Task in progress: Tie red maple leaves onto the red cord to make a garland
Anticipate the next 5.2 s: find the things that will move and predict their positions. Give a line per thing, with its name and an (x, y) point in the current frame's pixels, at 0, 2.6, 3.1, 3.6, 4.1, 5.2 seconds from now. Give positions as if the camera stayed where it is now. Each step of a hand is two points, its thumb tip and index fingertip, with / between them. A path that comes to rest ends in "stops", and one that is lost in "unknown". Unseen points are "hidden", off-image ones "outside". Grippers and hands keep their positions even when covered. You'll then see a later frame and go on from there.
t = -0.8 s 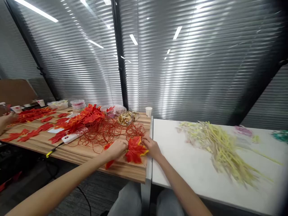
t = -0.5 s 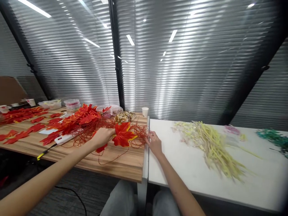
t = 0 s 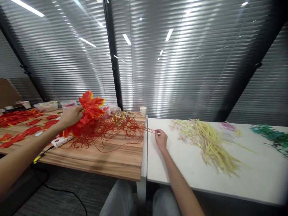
pair of red maple leaves: (89, 109) (147, 144) (117, 139) (124, 125) hidden (156, 117)
strand of red cord: (148, 130) hidden (156, 129) (154, 131) (149, 117) hidden
tangled pile of red cord: (109, 131) (107, 137) (107, 137) (107, 137) hidden (121, 143)
left hand: (83, 111)/(83, 114) (140, 137)/(145, 131) (113, 133)/(116, 132) (122, 121)/(123, 122) unknown
right hand: (156, 132)/(155, 131) (152, 131)/(152, 132) (172, 126)/(171, 124) (162, 129)/(165, 125) (159, 128)/(161, 123) (148, 134)/(147, 134)

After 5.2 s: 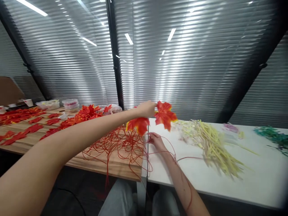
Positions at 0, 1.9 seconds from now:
pair of red maple leaves: (158, 117) (112, 94)
tangled pile of red cord: (122, 143) (106, 131)
left hand: (155, 113)/(155, 113) (113, 90)/(113, 87)
right hand: (149, 134)/(148, 134) (152, 134)/(148, 126)

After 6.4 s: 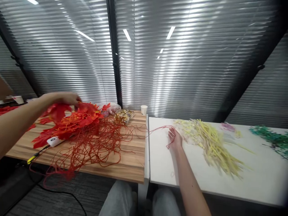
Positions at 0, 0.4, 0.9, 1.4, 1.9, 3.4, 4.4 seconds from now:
pair of red maple leaves: (72, 110) (143, 123) (147, 141) (140, 142) (145, 138) (137, 131) (139, 132)
strand of red cord: (160, 128) (161, 129) (166, 133) (158, 136) (157, 144) (157, 130) (155, 130)
left hand: (83, 95)/(85, 96) (150, 117)/(153, 127) (146, 136)/(149, 135) (143, 125)/(147, 130) (151, 133)/(151, 133) (137, 128)/(137, 131) (136, 129)/(138, 127)
right hand: (174, 130)/(173, 129) (170, 130)/(168, 129) (172, 129)/(169, 131) (163, 128)/(160, 129) (156, 131)/(153, 134) (169, 127)/(166, 129) (164, 129)/(162, 129)

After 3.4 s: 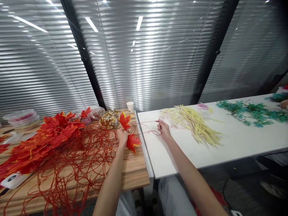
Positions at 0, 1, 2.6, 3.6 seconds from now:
pair of red maple leaves: (129, 132) (131, 132) (141, 140) (143, 137)
strand of red cord: (148, 126) (147, 126) (145, 131) (146, 135)
left hand: (128, 129)/(129, 132) (127, 131)/(129, 128) (145, 129)/(145, 129) (145, 135)/(146, 131)
right hand: (160, 119)/(157, 122) (156, 123)/(154, 123) (146, 129)/(144, 128) (146, 128)/(146, 132)

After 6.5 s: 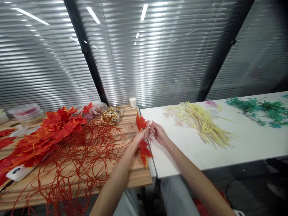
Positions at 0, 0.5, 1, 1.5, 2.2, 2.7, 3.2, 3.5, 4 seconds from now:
pair of red maple leaves: (144, 140) (144, 139) (146, 145) (148, 144) (149, 143) (151, 142) (152, 145) (146, 141) (147, 142)
strand of red cord: (151, 132) (151, 131) (154, 130) (153, 131) (153, 134) (159, 131) (164, 128) (153, 129) (155, 132)
left hand: (150, 125)/(147, 133) (149, 125)/(147, 130) (152, 126)/(147, 135) (154, 129)/(152, 132) (157, 130)/(152, 133) (155, 138)/(151, 136) (156, 135)/(151, 137) (152, 129)/(147, 132) (151, 127)/(152, 130)
right hand: (152, 122)/(153, 128) (153, 122)/(152, 125) (158, 119)/(157, 123) (159, 119)/(156, 124) (158, 119)/(159, 126) unknown

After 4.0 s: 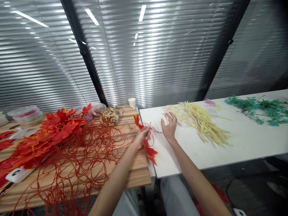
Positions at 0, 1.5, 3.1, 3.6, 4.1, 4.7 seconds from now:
pair of red maple leaves: (146, 142) (156, 145) (143, 132) (139, 132) (140, 132) (141, 133)
strand of red cord: (153, 132) (152, 123) (153, 128) (153, 127) (146, 126) (146, 125)
left hand: (150, 127)/(151, 130) (153, 140)/(159, 135) (144, 126)/(144, 124) (139, 123)/(140, 123) (141, 124)/(141, 123) (144, 123)/(145, 122)
right hand: (163, 120)/(164, 114) (164, 117)/(162, 118) (163, 117)/(162, 117) (171, 115)/(167, 116) (152, 127)/(150, 124) (150, 127)/(147, 126)

